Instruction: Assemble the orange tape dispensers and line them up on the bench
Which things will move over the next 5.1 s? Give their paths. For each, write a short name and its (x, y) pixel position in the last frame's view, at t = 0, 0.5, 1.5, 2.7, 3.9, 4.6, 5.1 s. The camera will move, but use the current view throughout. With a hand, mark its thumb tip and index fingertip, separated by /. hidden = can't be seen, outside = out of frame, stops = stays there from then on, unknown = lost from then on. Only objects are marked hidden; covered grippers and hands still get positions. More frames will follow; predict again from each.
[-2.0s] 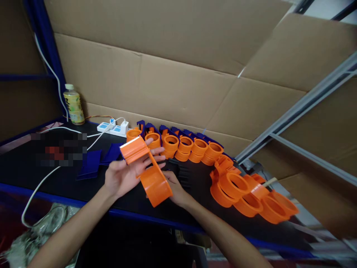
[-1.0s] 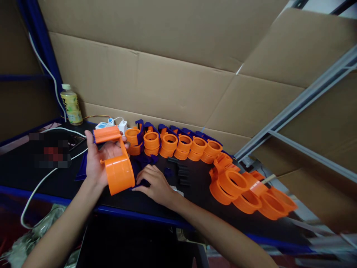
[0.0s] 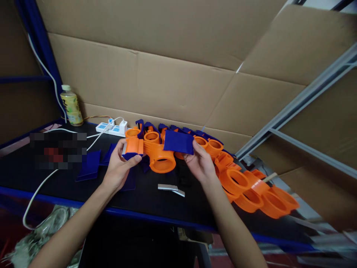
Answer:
orange tape dispenser frame: (153, 153) (147, 154) (155, 163) (153, 163) (152, 166) (155, 174) (148, 162)
blue plastic dispenser cover: (178, 142) (163, 153) (167, 165) (168, 161) (165, 170) (165, 174) (153, 156)
left hand: (142, 156)/(133, 143) (157, 166)/(138, 147) (154, 183)/(157, 161) (146, 183)/(160, 171) (138, 182)/(164, 176) (154, 187)/(162, 165) (144, 158)/(137, 141)
right hand: (191, 140)/(191, 139) (177, 149)/(176, 148) (174, 151)/(172, 150) (177, 151)/(172, 149) (165, 172)/(165, 171) (166, 165)/(166, 154) (168, 169)/(161, 152)

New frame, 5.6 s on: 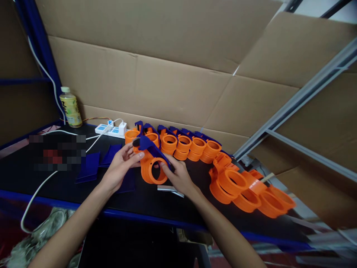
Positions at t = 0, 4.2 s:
orange tape dispenser frame: (151, 164) (230, 152)
left hand: (144, 152)/(143, 143) (154, 166)/(161, 166)

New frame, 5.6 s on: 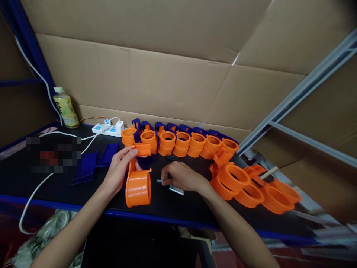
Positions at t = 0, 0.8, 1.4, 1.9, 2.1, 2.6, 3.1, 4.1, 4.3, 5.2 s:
orange tape dispenser frame: (138, 177) (139, 178) (143, 195) (145, 201) (146, 205) (143, 190) (143, 183) (156, 192) (155, 188) (133, 183)
serrated metal blade: hidden (162, 183) (169, 167) (161, 173) (161, 172) (155, 158) (150, 153) (154, 158) (150, 154) hidden
black plastic roller: hidden hidden hidden hidden hidden (182, 169) (182, 167) (155, 162) (151, 158) (140, 152)
left hand: (138, 149)/(143, 151) (140, 151)/(143, 153) (157, 169)/(157, 168) (161, 175)/(160, 174) (162, 178)/(161, 176) (151, 160)/(151, 158) (146, 155)/(147, 154) (157, 166)/(155, 164) (151, 160)/(151, 158) (139, 147)/(145, 153)
right hand: (165, 182)/(163, 182) (159, 181)/(170, 179) (166, 164)/(169, 163) (158, 173)/(161, 170) (156, 173)/(161, 170) (180, 162)/(181, 161) (185, 169)/(182, 165) (160, 165)/(160, 164) (164, 163)/(160, 160) (168, 170)/(163, 166)

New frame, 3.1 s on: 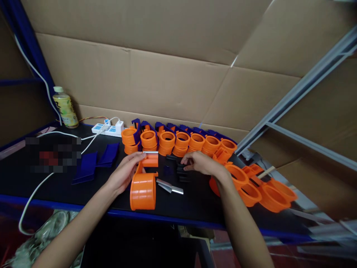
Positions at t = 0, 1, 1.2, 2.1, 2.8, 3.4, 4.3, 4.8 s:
orange tape dispenser frame: (143, 182) (157, 191) (155, 187) (134, 183) (137, 187) (139, 189) (137, 192) (143, 192)
black plastic roller: (182, 167) (156, 162) (151, 157) (141, 152) (146, 156) (148, 159) (148, 160) (146, 159)
small blue plastic clip: (168, 170) hidden hidden (166, 169) (162, 161) (155, 160) stops
left hand: (146, 154)/(147, 154) (157, 166)/(155, 164) (151, 160)/(152, 158) (140, 147)/(145, 153) (148, 154)/(150, 154) (150, 156)/(151, 154) (150, 161)/(152, 159) (150, 164)/(154, 157)
right hand: (184, 169)/(182, 164) (160, 165)/(160, 164) (164, 162)/(160, 159) (168, 170)/(163, 165) (163, 162)/(164, 158) (157, 165)/(158, 165) (155, 172)/(153, 153) (158, 169)/(155, 156)

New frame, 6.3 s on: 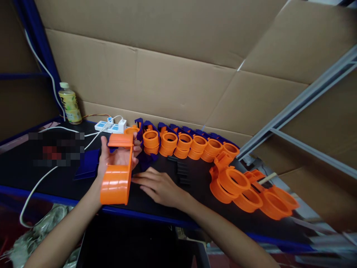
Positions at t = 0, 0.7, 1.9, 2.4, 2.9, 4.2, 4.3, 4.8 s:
orange tape dispenser frame: (119, 171) (126, 183) (145, 155) (146, 158) (148, 161) (145, 159) (143, 157) (153, 166)
serrated metal blade: hidden (123, 144) (135, 158) (137, 163) (139, 167) (137, 165) (134, 162) (136, 156)
blue plastic dispenser cover: hidden hidden (163, 151) (162, 154) (162, 156) (160, 156) (158, 156) (161, 160)
left hand: (107, 133)/(135, 133) (112, 146)/(137, 142) (154, 167)/(136, 146) (156, 170)/(137, 149) (157, 173)/(138, 153) (156, 170)/(135, 151) (155, 168)/(135, 149) (153, 165)/(140, 147)
right hand: (142, 185)/(133, 182) (148, 179)/(138, 175) (177, 149)/(176, 150) (173, 151)/(172, 153) (170, 153)/(170, 155) (169, 153)/(168, 148) (167, 157)/(168, 141) (161, 169)/(157, 150)

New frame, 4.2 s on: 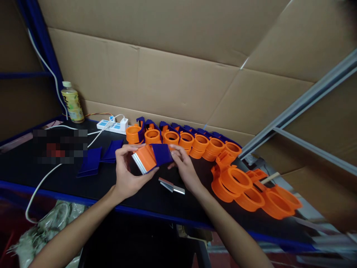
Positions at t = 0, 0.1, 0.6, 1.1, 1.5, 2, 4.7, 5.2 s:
orange tape dispenser frame: (147, 158) (146, 155) (155, 164) (156, 164) (159, 170) (159, 173) (242, 161) (242, 161)
serrated metal blade: (139, 163) (137, 160) (139, 154) (144, 159) (150, 169) (151, 172) hidden hidden
blue plastic dispenser cover: (162, 154) (160, 155) (163, 158) (168, 164) (171, 172) (170, 175) hidden hidden
orange tape dispenser frame: (289, 197) (289, 197) (289, 197) (289, 197) (289, 197) (289, 197) hidden (262, 138)
left hand: (158, 168)/(138, 149) (157, 167)/(137, 147) (155, 164)/(143, 145) (162, 174)/(150, 147) (164, 188)/(159, 156) (161, 192)/(162, 160) (159, 162)/(165, 162) (161, 165)/(168, 158)
right hand: (171, 152)/(170, 147) (170, 156)/(170, 140) (163, 167)/(159, 148) (170, 162)/(163, 151) (169, 163)/(169, 161) (169, 165)/(171, 165) unknown

